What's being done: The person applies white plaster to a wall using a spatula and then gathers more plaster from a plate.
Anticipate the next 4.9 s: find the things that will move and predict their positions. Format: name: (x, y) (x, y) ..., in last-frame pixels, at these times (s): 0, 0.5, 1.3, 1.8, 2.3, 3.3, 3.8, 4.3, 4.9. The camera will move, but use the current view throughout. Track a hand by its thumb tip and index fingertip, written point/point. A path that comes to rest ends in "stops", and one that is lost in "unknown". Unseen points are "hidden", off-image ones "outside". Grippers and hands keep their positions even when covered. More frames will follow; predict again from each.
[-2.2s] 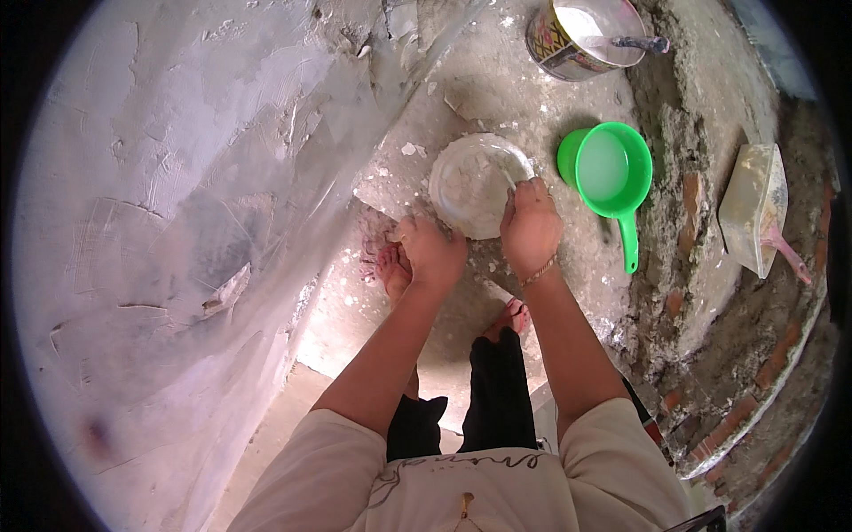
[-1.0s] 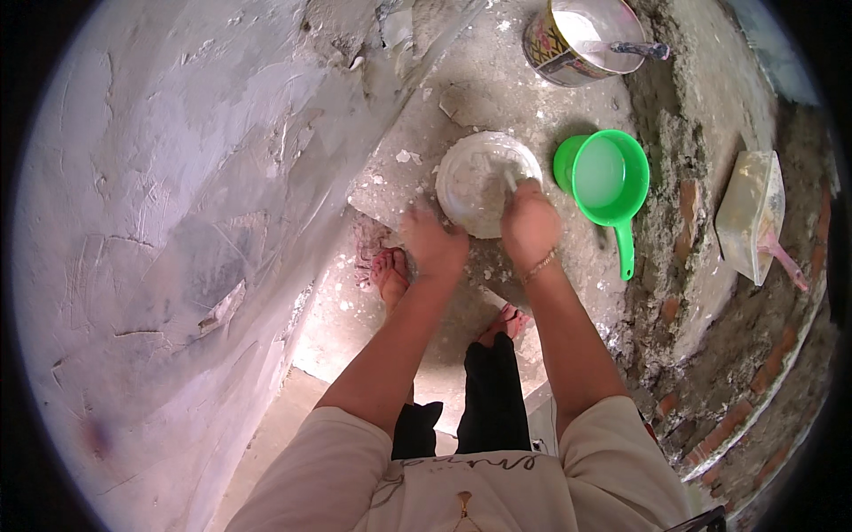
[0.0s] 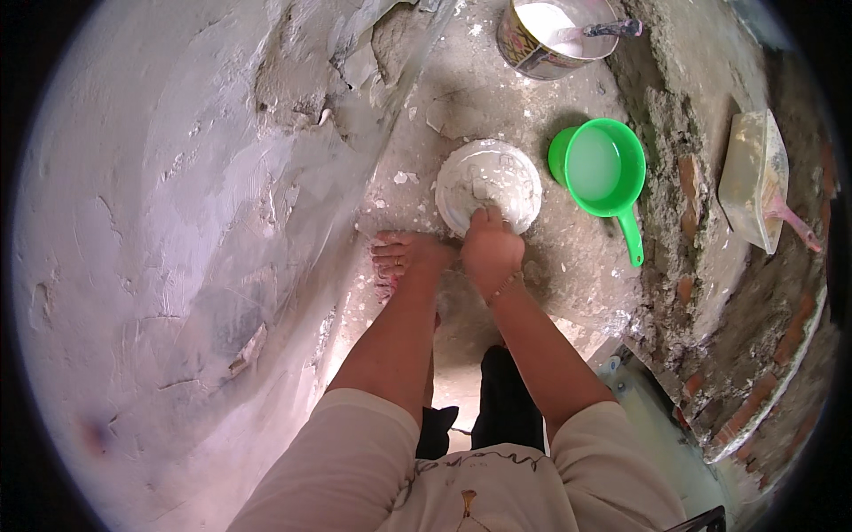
plaster-stained flat spatula: (481, 203) (480, 206) (470, 189) (472, 185) (492, 173) (520, 202) (527, 189) (499, 192) (487, 224)
right hand: (478, 230)/(481, 221) (480, 231)/(481, 224) (470, 204)/(476, 201) (474, 202)/(479, 198) (488, 193)/(498, 194) (514, 219)/(522, 217) (520, 204)/(528, 201) (506, 208)/(510, 204) (491, 234)/(498, 226)

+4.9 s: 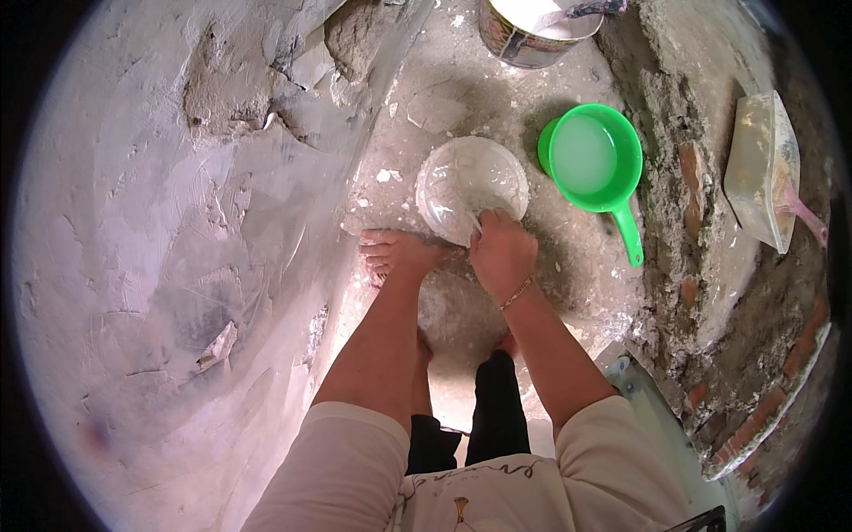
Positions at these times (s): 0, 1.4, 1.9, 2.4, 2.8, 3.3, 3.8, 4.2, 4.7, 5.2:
plaster-stained flat spatula: (475, 221) (476, 203) (463, 209) (445, 190) (458, 194) (489, 188) (501, 188) (518, 194) (487, 217) (492, 180)
right hand: (480, 231)/(487, 223) (484, 219)/(488, 213) (474, 224)/(475, 217) (463, 211)/(467, 205) (465, 211)/(467, 205) (491, 197)/(497, 191) (503, 208)/(517, 204) (516, 211)/(528, 211) (491, 224)/(495, 210) (491, 208)/(487, 183)

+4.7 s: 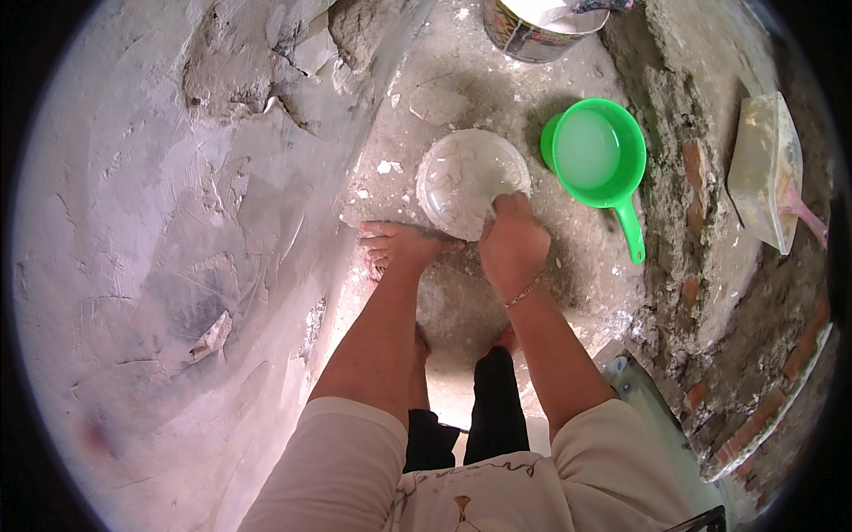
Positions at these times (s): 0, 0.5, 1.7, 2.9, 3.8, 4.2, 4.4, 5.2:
plaster-stained flat spatula: (490, 210) (496, 172) (469, 217) (522, 180) stops
right hand: (494, 218)/(498, 204) (494, 201)/(491, 176) (488, 233)/(485, 210) (467, 239)/(467, 205) (463, 195)/(458, 165) (460, 225)/(456, 209) (458, 210)/(459, 204) (469, 224)/(472, 215)

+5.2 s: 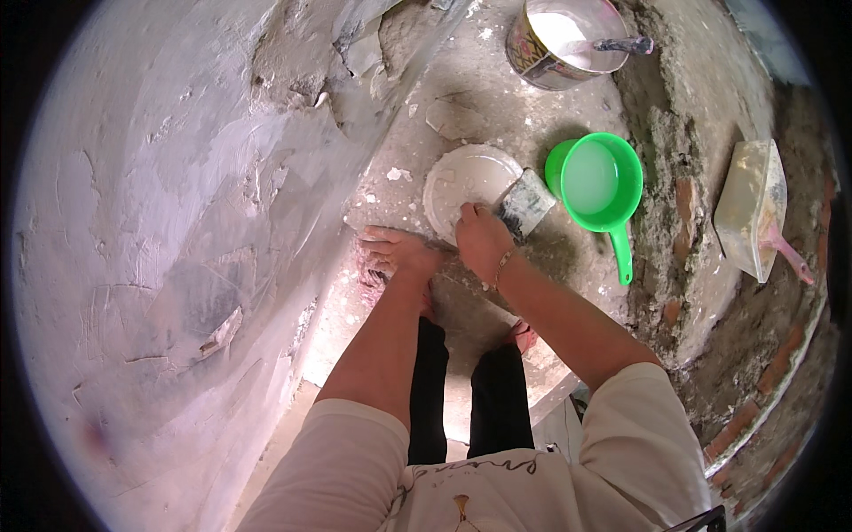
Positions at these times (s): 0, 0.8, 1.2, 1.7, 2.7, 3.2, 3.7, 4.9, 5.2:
right hand: (467, 237)/(470, 228) (471, 186)/(472, 175) (457, 237)/(457, 227) (469, 228)/(467, 211) (460, 221)/(461, 212) (472, 201)/(471, 187) (479, 201)/(483, 174) (431, 217)/(430, 205) (445, 208)/(445, 194)

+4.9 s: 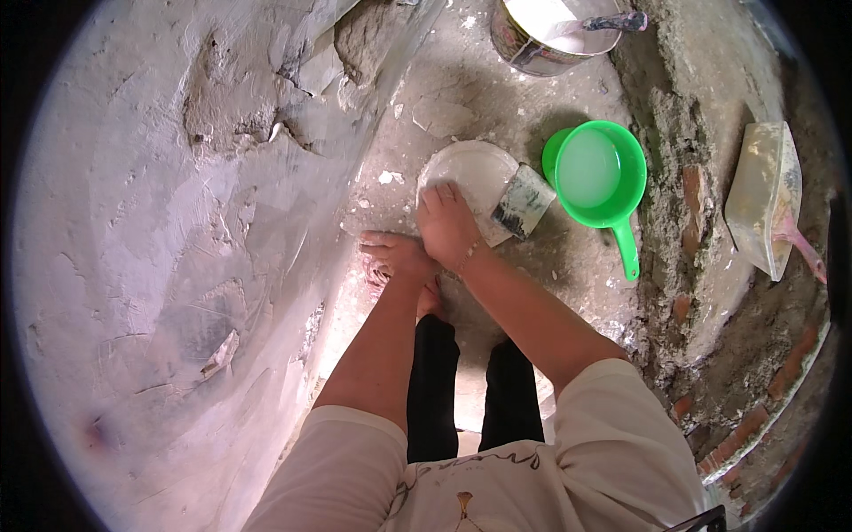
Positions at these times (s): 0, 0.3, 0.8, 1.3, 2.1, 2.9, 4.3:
plaster-stained flat spatula: (523, 202) (523, 202) (523, 202) (525, 198) (518, 198) (509, 185) (480, 208)
right hand: (430, 218)/(429, 205) (444, 208)/(443, 193) (462, 229)/(460, 216) (507, 235)/(522, 202) (518, 209)/(549, 204) (511, 210)/(515, 177) (501, 231)/(495, 198)

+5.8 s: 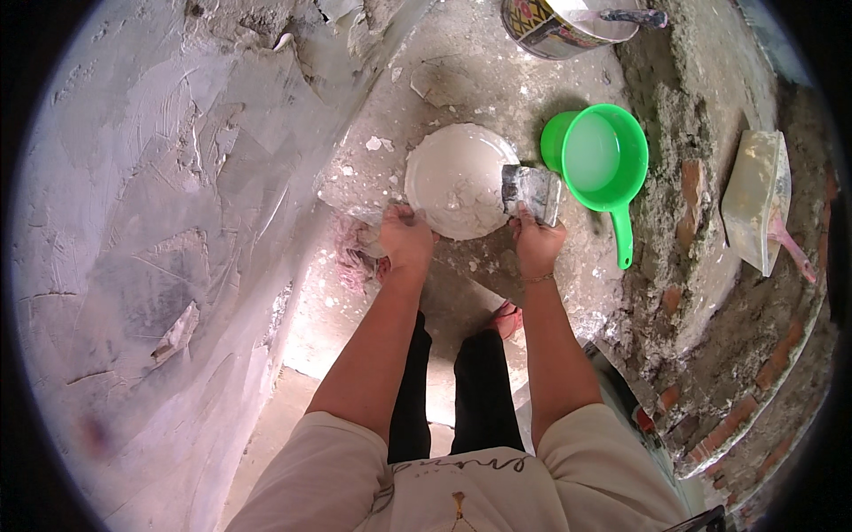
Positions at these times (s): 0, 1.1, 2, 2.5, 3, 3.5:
plaster-stained flat spatula: (531, 194) (534, 207) (475, 217) (534, 209) (531, 193) (512, 221)
left hand: (421, 211)/(413, 211) (421, 215)/(414, 213) (417, 216)/(412, 215) (411, 221)/(418, 218) (444, 231)/(437, 232) (437, 224)/(420, 227)
right hand: (520, 204)/(520, 207) (539, 220)/(541, 217) (477, 231)/(482, 226) (538, 222)/(536, 219) (533, 208)/(534, 202) (518, 241)/(518, 231)

